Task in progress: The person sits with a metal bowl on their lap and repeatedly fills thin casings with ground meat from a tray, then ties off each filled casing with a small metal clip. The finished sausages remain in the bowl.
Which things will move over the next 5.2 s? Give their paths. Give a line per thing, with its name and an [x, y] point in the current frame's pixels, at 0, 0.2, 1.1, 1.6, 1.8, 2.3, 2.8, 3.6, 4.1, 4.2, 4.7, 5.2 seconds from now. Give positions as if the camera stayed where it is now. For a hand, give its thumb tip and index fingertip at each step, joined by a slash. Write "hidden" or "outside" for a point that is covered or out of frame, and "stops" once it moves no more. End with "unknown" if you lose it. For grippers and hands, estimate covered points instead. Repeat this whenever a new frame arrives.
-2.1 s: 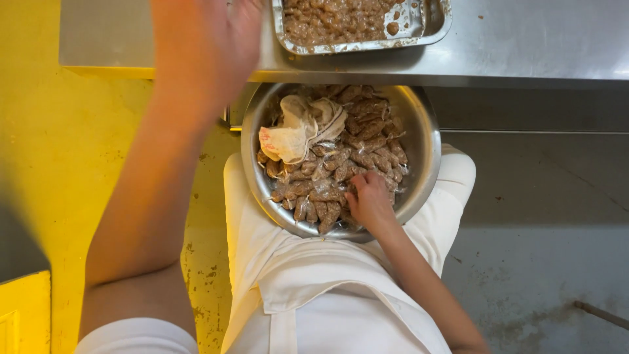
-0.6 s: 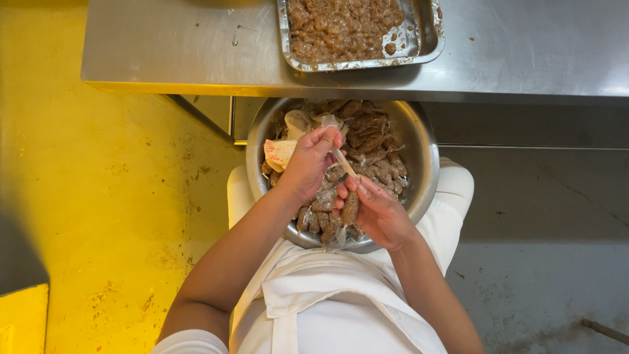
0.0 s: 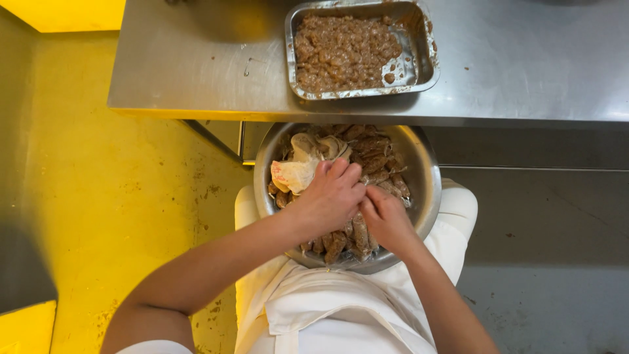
stained cream cloth: [305, 163] [305, 163] [305, 163] [305, 163] [305, 163] [305, 163] [305, 163] [327, 163] [308, 156] [317, 165] [318, 154] [318, 154]
sausage in clear casing: [361, 214] [408, 182] [390, 193] [348, 179] [350, 185] [348, 196] [340, 211] [328, 198] [352, 167] [368, 181] hidden hidden
left hand: [361, 200]/[356, 190] [365, 154]/[364, 146] [302, 116]/[339, 76] [353, 183]/[356, 199] [346, 179]/[349, 188] [344, 197]/[343, 195] [339, 209]/[338, 205] [326, 185]/[325, 189] [347, 191]/[342, 160] [334, 184]/[342, 171] [355, 216]/[357, 212] [372, 200]/[366, 193]
right hand: [363, 195]/[359, 201] [412, 187]/[401, 193] [394, 191]/[387, 197] [364, 166]/[359, 168] [351, 192]/[352, 188] [350, 194]/[348, 186] [343, 209]/[341, 204] [329, 200]/[326, 203] [360, 170]/[351, 159] [370, 172]/[363, 165] [375, 187]/[373, 186] [373, 171]/[362, 179]

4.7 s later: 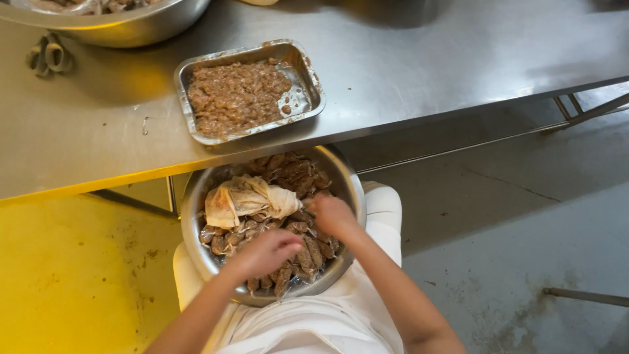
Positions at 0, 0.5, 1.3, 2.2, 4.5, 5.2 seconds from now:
sausage in clear casing: hidden [308, 209] [294, 226] [286, 226] hidden hidden
left hand: [301, 245]/[302, 241] [313, 225]/[307, 220] [251, 197]/[259, 179] [166, 132]/[165, 112] [352, 246]/[354, 255] [287, 244]/[288, 238]
right hand: [316, 211]/[315, 210] [306, 199]/[298, 209] [295, 219]/[291, 231] [289, 230]/[286, 240] unknown

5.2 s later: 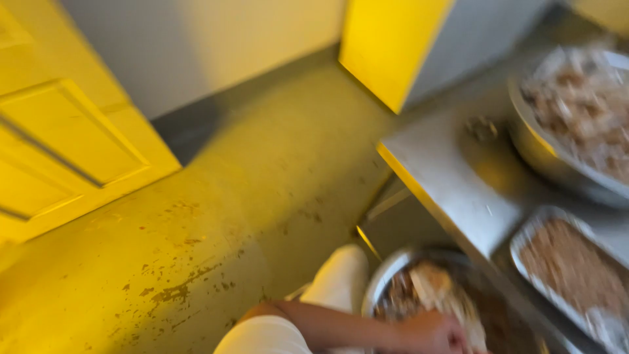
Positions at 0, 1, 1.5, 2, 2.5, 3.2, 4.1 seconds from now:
stained cream cloth: [442, 295] [420, 235] [447, 246] [467, 251] stops
sausage in clear casing: hidden [448, 306] [450, 283] [443, 271] hidden hidden hidden
sausage in clear casing: hidden hidden hidden hidden [458, 307] [430, 295] [438, 304]
left hand: [459, 338]/[459, 332] [442, 275]/[446, 269] [466, 272]/[458, 279] [438, 283]/[451, 267] [449, 299]/[459, 283] [482, 266]/[483, 256] [449, 290]/[458, 284]
right hand: [462, 334]/[471, 328] [456, 298]/[449, 292] [451, 280]/[446, 281] [439, 293]/[438, 288] [460, 309]/[477, 297] [467, 292]/[455, 288] [439, 289]/[429, 283]

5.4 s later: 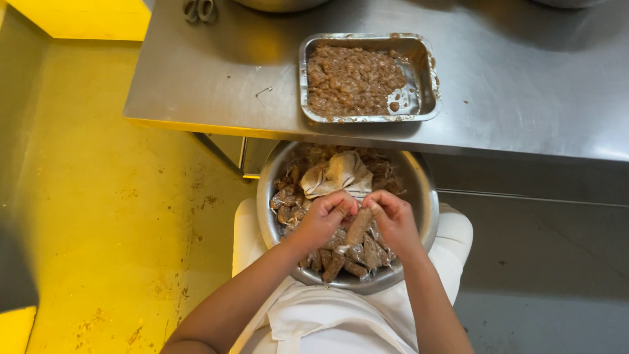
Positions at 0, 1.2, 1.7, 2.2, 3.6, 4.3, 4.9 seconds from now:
stained cream cloth: [337, 176] [337, 176] [337, 176] [337, 176] [350, 180] [355, 177] [355, 177]
sausage in clear casing: [359, 225] [384, 188] [368, 211] [364, 222] [377, 221] hidden hidden
left hand: [354, 199]/[357, 210] [370, 187]/[371, 185] [278, 92]/[286, 91] [361, 218]/[363, 216] [393, 198]/[391, 198] [349, 130]/[344, 99] [351, 213]/[355, 215]
right hand: [364, 200]/[363, 203] [386, 178]/[383, 183] [388, 196]/[382, 198] [366, 217]/[364, 214] [387, 207]/[380, 209] [353, 222]/[346, 218] [358, 230]/[357, 215]

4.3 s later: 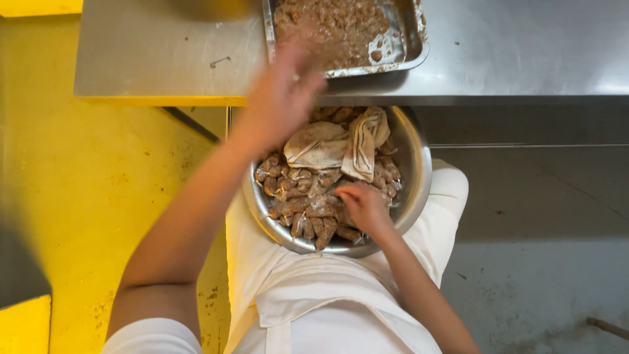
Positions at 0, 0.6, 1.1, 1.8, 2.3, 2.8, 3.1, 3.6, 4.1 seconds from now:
sausage in clear casing: hidden [341, 178] [332, 206] [351, 203] [425, 200] [379, 142] [388, 151] [378, 164] [347, 161]
left hand: [324, 90]/[315, 52] [339, 183]/[344, 185] [344, 152]/[351, 164] [342, 185]/[355, 171] [325, 102]/[321, 111] [350, 117]/[362, 110] [352, 133]/[353, 132] [335, 161]/[331, 130] [345, 163]/[348, 172]
right hand: [343, 191]/[336, 188] [348, 199]/[345, 184] [344, 180]/[336, 177] [349, 189]/[339, 188] [427, 188]/[413, 196] [382, 140]/[375, 148] [391, 145]/[384, 154] [378, 160]/[376, 166] [359, 157]/[355, 159]

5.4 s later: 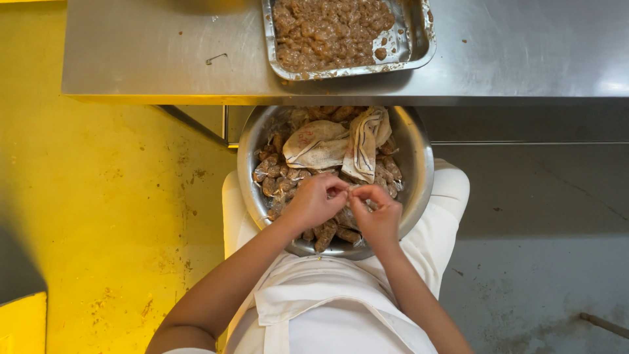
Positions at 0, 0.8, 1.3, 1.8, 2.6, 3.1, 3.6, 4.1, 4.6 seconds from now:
stained cream cloth: [338, 143] [367, 155] [365, 155] [334, 153] stops
sausage in clear casing: [349, 197] [359, 193] [394, 172] hidden hidden hidden hidden hidden hidden
sausage in clear casing: hidden hidden hidden hidden [340, 196] [335, 197] [341, 195] [345, 168] [347, 171]
left hand: [346, 197]/[348, 192] [358, 180]/[357, 162] [378, 148]/[371, 125] [307, 58]/outside [341, 140]/[350, 162] [329, 141]/[336, 156] [255, 70]/[251, 69] [289, 111]/[291, 112] [323, 138]/[327, 132]
right hand: [350, 194]/[354, 192] [359, 178]/[352, 179] [400, 159]/[393, 154] [337, 196]/[327, 178] [352, 178]/[345, 179] [346, 186]/[339, 194] [341, 191]/[337, 202] [366, 160]/[359, 158] [365, 158]/[361, 158]

